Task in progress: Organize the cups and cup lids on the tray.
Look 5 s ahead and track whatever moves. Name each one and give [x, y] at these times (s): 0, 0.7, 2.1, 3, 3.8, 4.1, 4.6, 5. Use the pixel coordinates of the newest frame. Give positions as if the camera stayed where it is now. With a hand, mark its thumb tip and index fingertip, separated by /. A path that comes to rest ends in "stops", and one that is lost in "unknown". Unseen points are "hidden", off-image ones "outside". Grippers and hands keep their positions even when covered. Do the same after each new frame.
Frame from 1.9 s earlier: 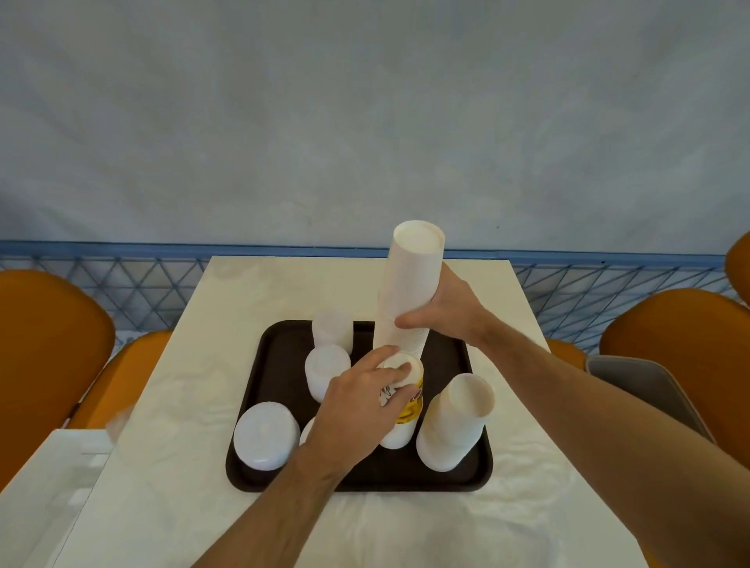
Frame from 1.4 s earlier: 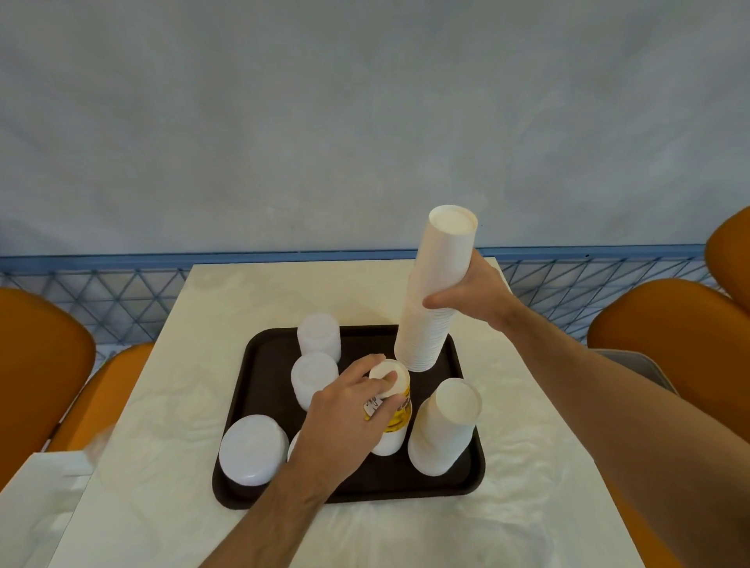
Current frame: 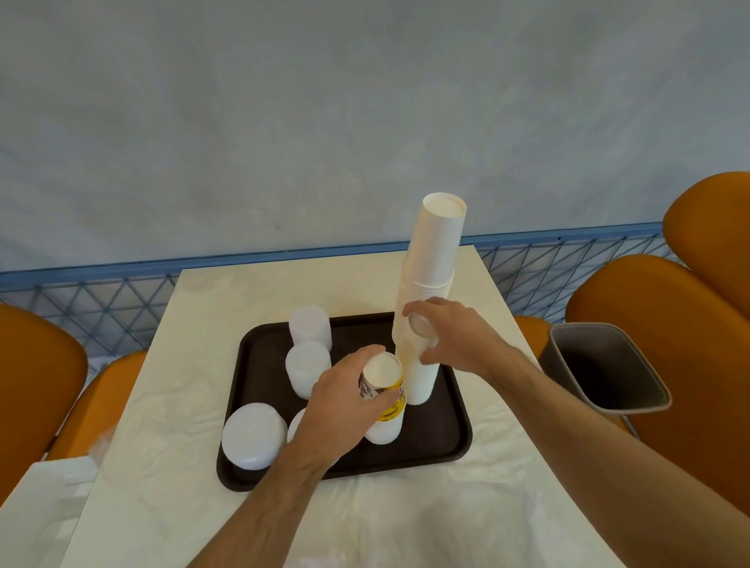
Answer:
medium stack of white paper cups: [418, 361] [399, 339] [391, 336] [389, 318] stops
cup stack with yellow printed cup on top: [384, 398] [374, 367] [362, 358] [357, 353] stops
short stack of wide white lids: [253, 436] [253, 436] [253, 436] [252, 436] [254, 401] [254, 400] [257, 377] [261, 347]
short stack of wide white lids: [300, 430] [300, 430] [300, 430] [300, 440] [316, 431] [320, 436] stops
taller stack of small translucent lids: [308, 368] [308, 368] [308, 368] [308, 368] [308, 368] [293, 373] [305, 377] [300, 389]
left hand: [397, 389]/[381, 342] [383, 356]/[367, 313] [364, 351]/[361, 295] [273, 465]/[255, 413] [268, 418]/[265, 381] [269, 418]/[268, 383] [263, 390]/[269, 360] [256, 363]/[268, 335]
right hand: [423, 363]/[404, 312] [403, 339]/[383, 287] [395, 335]/[373, 277] [299, 456]/[300, 420] [303, 457]/[315, 410] [290, 383]/[279, 341] [305, 387]/[296, 353] [300, 401]/[290, 362]

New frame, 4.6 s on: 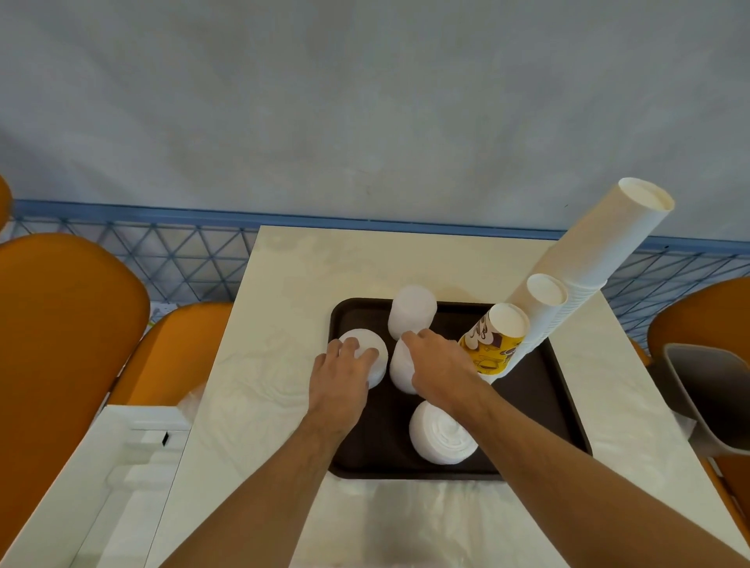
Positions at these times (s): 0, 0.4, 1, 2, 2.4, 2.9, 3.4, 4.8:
short stack of wide white lids: [362, 357] [363, 324] [363, 320] stops
short stack of wide white lids: [443, 433] [443, 433] [443, 433] [443, 433] [443, 433] [437, 431] [412, 404] [409, 322]
taller stack of small translucent lids: [409, 364] [404, 376] [377, 394] [360, 416] [360, 430] [360, 437] stops
taller stack of small translucent lids: [412, 310] [412, 310] [412, 310] [390, 365] [354, 364] stops
left hand: [366, 371]/[373, 340] [355, 340]/[369, 312] [354, 341]/[360, 319] [367, 409]/[374, 394] [363, 412]/[368, 388] [378, 382]/[370, 353] stops
right hand: [418, 377]/[405, 337] [412, 391]/[399, 346] [378, 401]/[364, 360] [381, 385]/[383, 339] [338, 377]/[341, 329] [434, 437]/[432, 395] [417, 426]/[407, 385] [410, 343]/[406, 308]

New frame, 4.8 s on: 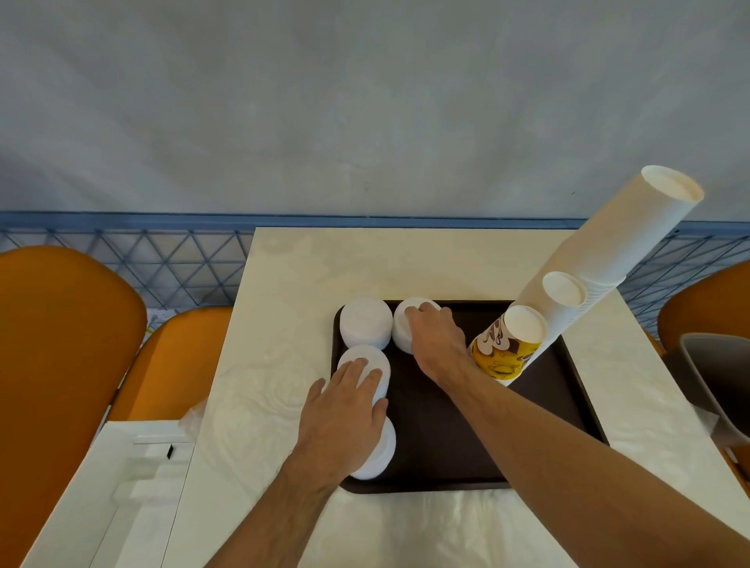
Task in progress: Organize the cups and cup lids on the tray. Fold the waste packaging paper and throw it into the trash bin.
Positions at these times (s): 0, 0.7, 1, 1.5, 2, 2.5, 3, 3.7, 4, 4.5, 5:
taller stack of small translucent lids: [373, 449] [364, 451] [390, 432] [415, 374] stops
left hand: [386, 394]/[378, 357] [359, 402]/[373, 362] [355, 399]/[373, 358] [371, 404]/[372, 354] [378, 404]/[375, 354] [380, 406]/[376, 355] [416, 445]/[427, 418] outside outside outside outside
right hand: [418, 347]/[412, 310] [358, 470]/[351, 428] [386, 458]/[379, 423] [422, 400]/[414, 364] [420, 390]/[412, 351] [422, 392]/[412, 350] [461, 442]/[440, 420] [678, 567]/[664, 530] [670, 549]/[664, 497] [678, 543]/[669, 529] outside

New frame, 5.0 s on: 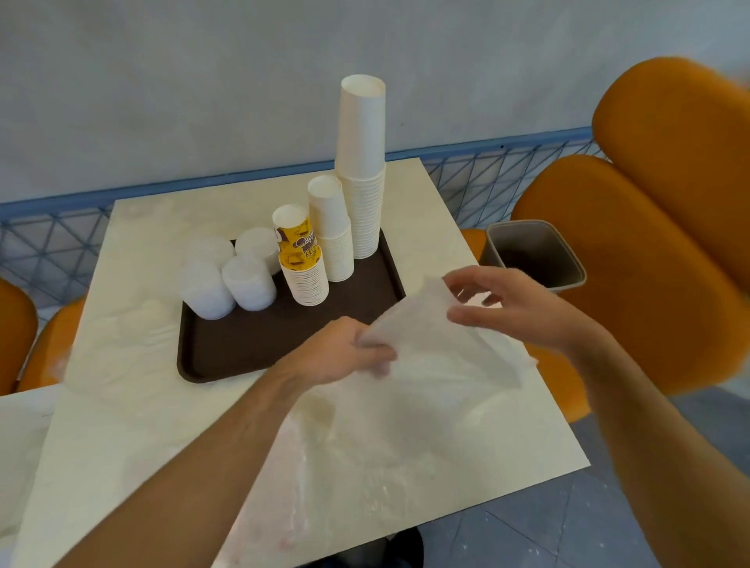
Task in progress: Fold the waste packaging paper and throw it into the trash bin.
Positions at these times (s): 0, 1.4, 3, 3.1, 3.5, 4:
plain translucent packaging sheet: [428, 375] [406, 363] [405, 363] [409, 358] [453, 321] [479, 282]
left hand: [396, 352]/[390, 364] [323, 297]/[346, 303] [335, 323]/[351, 326] [354, 306]/[380, 316] [451, 303]/[453, 274] [493, 285]/[481, 242]
right hand: [442, 304]/[436, 285] [468, 300]/[442, 310] unknown

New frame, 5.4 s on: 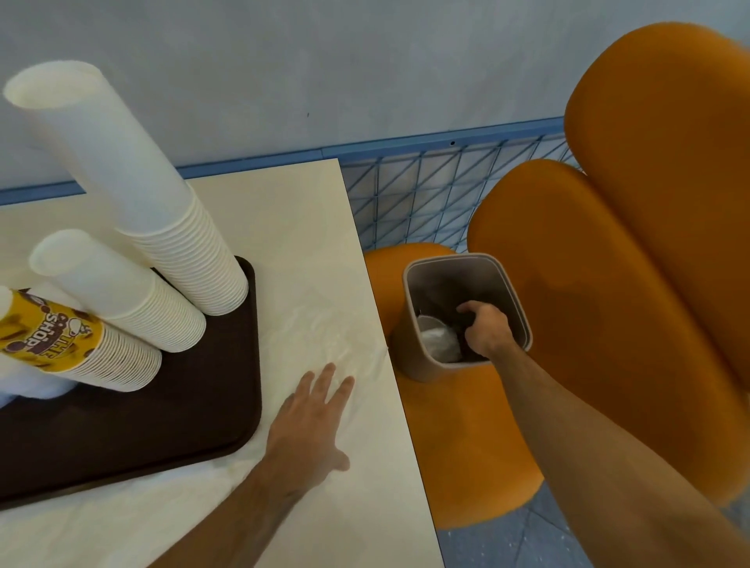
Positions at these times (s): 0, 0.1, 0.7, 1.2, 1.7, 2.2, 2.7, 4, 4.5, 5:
left hand: [356, 451]/[352, 367] [355, 449]/[350, 369] [185, 532]/[206, 493] outside outside outside outside outside outside outside
right hand: [470, 334]/[459, 309] [472, 334]/[457, 307] [275, 423]/[257, 409] outside/[50, 567] outside outside outside outside outside outside

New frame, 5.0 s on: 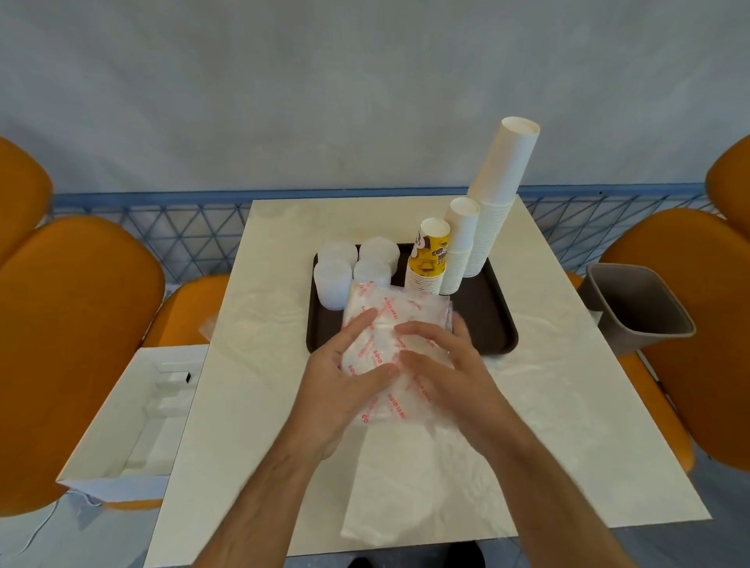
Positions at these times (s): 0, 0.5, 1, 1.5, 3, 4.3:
translucent packaging with red print: [396, 351] [389, 366] [396, 368] [475, 345] [635, 296] hidden
left hand: [397, 365]/[380, 310] [389, 408]/[393, 340] [397, 403]/[387, 305] [465, 406]/[468, 326] [591, 384]/[579, 330] [508, 427]/[496, 386]
right hand: [398, 351]/[395, 325] [404, 384]/[390, 323] [409, 394]/[394, 339] [486, 395]/[475, 296] [630, 310]/[625, 280] [567, 378]/[565, 356]

